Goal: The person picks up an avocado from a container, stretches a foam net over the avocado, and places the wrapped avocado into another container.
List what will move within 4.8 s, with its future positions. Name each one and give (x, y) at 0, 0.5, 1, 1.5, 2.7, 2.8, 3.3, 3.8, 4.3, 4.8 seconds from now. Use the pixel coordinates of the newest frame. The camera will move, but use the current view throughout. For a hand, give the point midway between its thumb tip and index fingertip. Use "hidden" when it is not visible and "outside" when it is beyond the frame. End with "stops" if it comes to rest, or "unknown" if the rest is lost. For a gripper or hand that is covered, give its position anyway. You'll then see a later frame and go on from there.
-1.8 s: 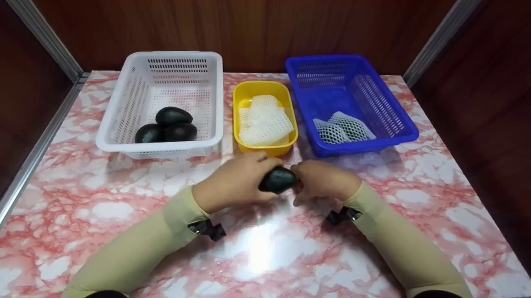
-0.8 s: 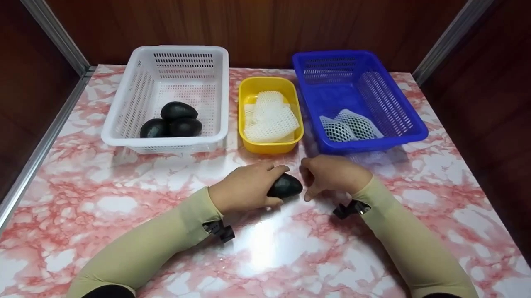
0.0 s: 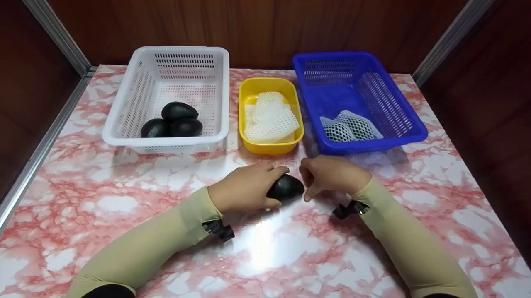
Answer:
white foam net sleeve: (272, 127) (272, 127) (272, 127) (279, 126) (279, 122) (280, 121) (281, 119) (274, 128) (247, 177) (246, 191)
left hand: (289, 186) (289, 184) (288, 160) (292, 123) (281, 119) (282, 118) (283, 115) (271, 126) (243, 172) (245, 195)

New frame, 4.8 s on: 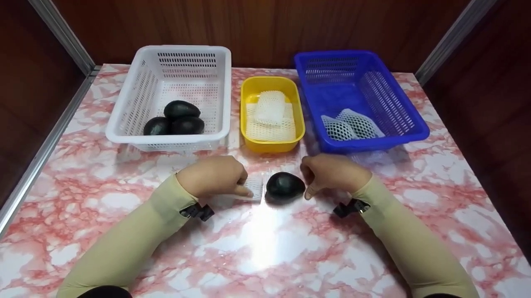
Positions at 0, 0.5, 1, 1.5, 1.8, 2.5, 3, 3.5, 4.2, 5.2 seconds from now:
left hand: (246, 192) (252, 179) (252, 178) (251, 178) (249, 184) (247, 181) (261, 178) stops
right hand: (309, 188) (310, 188) (310, 188) (310, 187) (310, 187) (310, 188) (309, 188) (310, 187) (310, 181) (287, 185)

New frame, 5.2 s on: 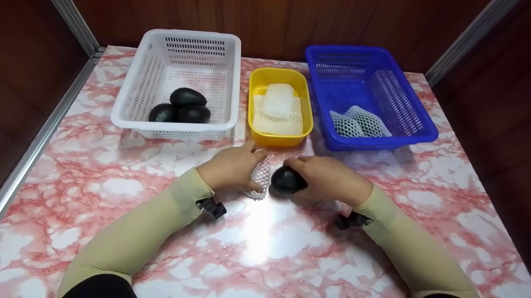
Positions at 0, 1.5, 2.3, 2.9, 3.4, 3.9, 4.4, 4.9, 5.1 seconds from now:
dark green avocado: (290, 180) (277, 168) stops
white foam net sleeve: (260, 176) (260, 169) (262, 170) (265, 172) (263, 170) (270, 171) (270, 170) (272, 169) (274, 169)
left hand: (270, 171) (271, 167) (275, 170) (281, 173) (271, 169) (280, 173) (274, 171) (276, 172) (280, 172)
right hand: (292, 179) (278, 166) (280, 164) (286, 170) (287, 168) (289, 170) (290, 166) (294, 167) (296, 164)

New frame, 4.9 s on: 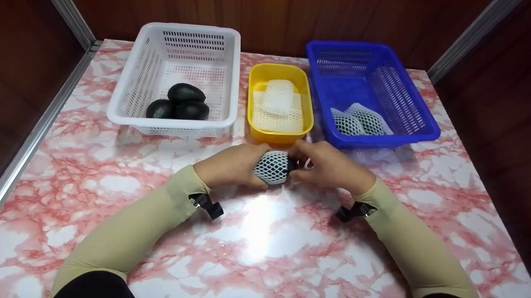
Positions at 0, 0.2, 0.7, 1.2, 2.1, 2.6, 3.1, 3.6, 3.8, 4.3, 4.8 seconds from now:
dark green avocado: (277, 166) (278, 166) (278, 159) (277, 167) (278, 168) (279, 168) (280, 166) (281, 164) (278, 163) (276, 164) (301, 141)
white foam net sleeve: (271, 167) (274, 167) (275, 159) (271, 168) (277, 168) (275, 168) (277, 166) (278, 164) (274, 163) (272, 164) (299, 142)
left hand: (275, 170) (279, 170) (285, 161) (271, 169) (278, 172) (270, 169) (270, 168) (271, 170) (269, 169) (263, 168) (255, 173)
right hand: (294, 165) (296, 163) (294, 159) (296, 166) (279, 163) (281, 166) (290, 162) (287, 164) (276, 168) (275, 167) unknown

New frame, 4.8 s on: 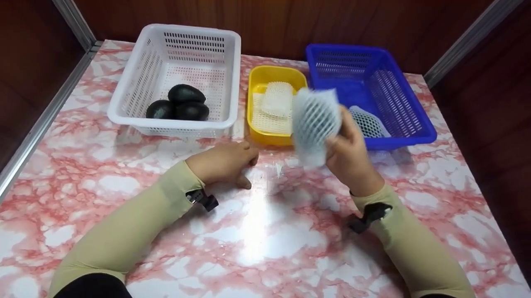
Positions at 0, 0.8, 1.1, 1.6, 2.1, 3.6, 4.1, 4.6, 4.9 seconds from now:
dark green avocado: (296, 148) (347, 105) (343, 105) (332, 111) (278, 166) (334, 75) (327, 82) (332, 89) (332, 89)
white foam net sleeve: (294, 148) (347, 107) (343, 106) (331, 114) (274, 166) (333, 77) (325, 80) (331, 88) (331, 88)
left hand: (255, 174) (228, 183) stops

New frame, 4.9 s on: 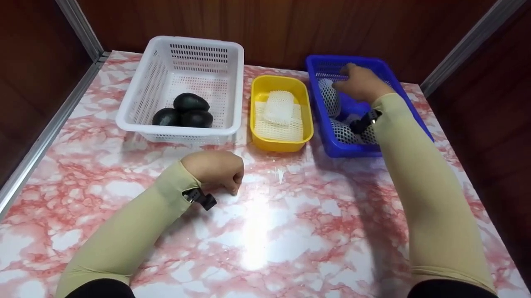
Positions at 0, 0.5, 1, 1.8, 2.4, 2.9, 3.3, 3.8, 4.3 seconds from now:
left hand: (234, 190) (234, 190) (235, 190) (235, 190) (234, 189) (240, 185) (261, 174) (246, 107) (198, 92)
right hand: (341, 75) (332, 77) (303, 106) (275, 182) (279, 196) stops

